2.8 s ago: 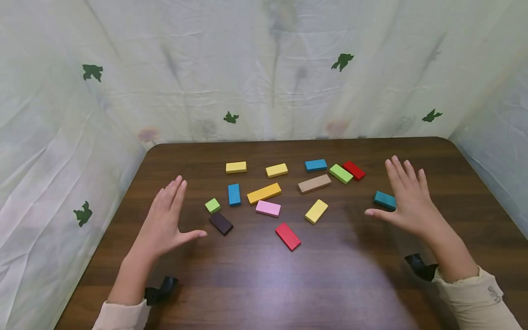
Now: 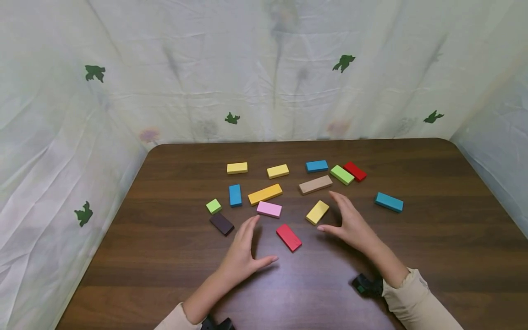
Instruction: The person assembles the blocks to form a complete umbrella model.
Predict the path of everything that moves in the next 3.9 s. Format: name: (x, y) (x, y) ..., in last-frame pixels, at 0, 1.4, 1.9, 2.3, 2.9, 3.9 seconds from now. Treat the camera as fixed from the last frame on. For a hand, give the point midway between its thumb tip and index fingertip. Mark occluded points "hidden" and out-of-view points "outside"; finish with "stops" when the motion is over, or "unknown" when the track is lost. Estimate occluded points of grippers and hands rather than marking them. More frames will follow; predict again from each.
yellow block: (318, 213) (317, 211) (314, 210) (311, 209) (307, 209) (300, 212)
left hand: (261, 236) (281, 236) (281, 236) (284, 237) stops
right hand: (316, 210) (310, 211) (307, 210) (305, 209) (300, 210) (292, 213)

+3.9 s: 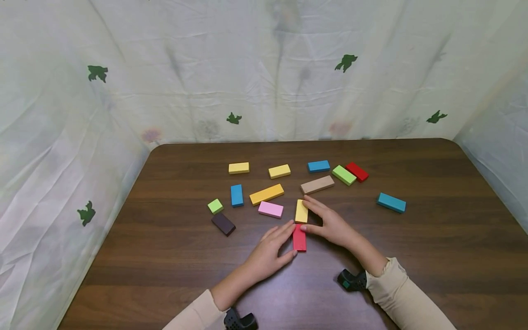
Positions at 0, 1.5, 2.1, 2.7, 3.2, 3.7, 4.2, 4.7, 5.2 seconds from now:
left hand: (289, 238) (292, 242) (293, 245) (293, 245) (293, 245) (293, 246) (293, 245) (286, 234) (266, 215)
right hand: (293, 214) (290, 221) (291, 223) (291, 223) (292, 223) (293, 227) (294, 234) (294, 234) unknown

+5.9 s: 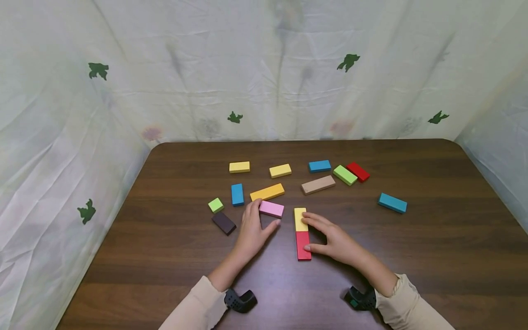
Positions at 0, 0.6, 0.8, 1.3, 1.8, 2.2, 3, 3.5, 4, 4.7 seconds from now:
pink block: (271, 209) (274, 207) (275, 208) (278, 206) (284, 203) (286, 200) (290, 194) (296, 196) stops
left hand: (263, 210) (268, 206) (268, 207) (269, 207) (275, 204) (277, 202) (282, 196) (286, 196) unknown

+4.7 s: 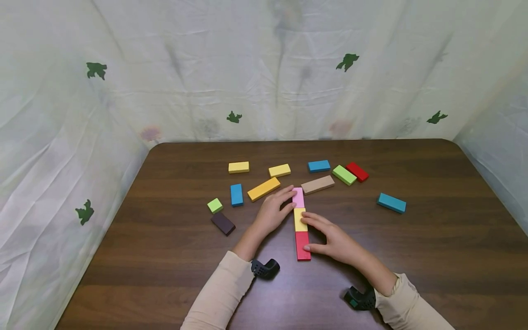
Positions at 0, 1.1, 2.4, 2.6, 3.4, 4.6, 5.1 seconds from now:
long orange block: (264, 189) (264, 189) (264, 188) (265, 188) (274, 185) (281, 184) (281, 184)
left hand: (289, 198) (287, 195) (260, 186) (259, 187) (266, 184) (274, 184) (275, 184)

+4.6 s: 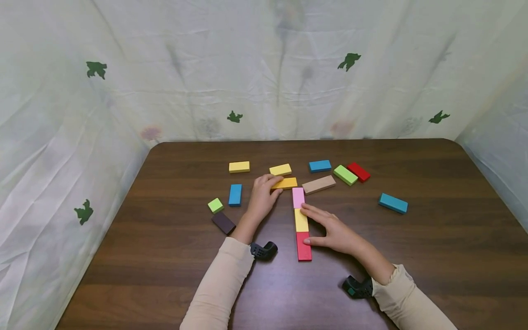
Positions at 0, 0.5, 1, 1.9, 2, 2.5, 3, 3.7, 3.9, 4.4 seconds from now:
left hand: (275, 184) (276, 184) (277, 183) (287, 193) (287, 195) (289, 199) unknown

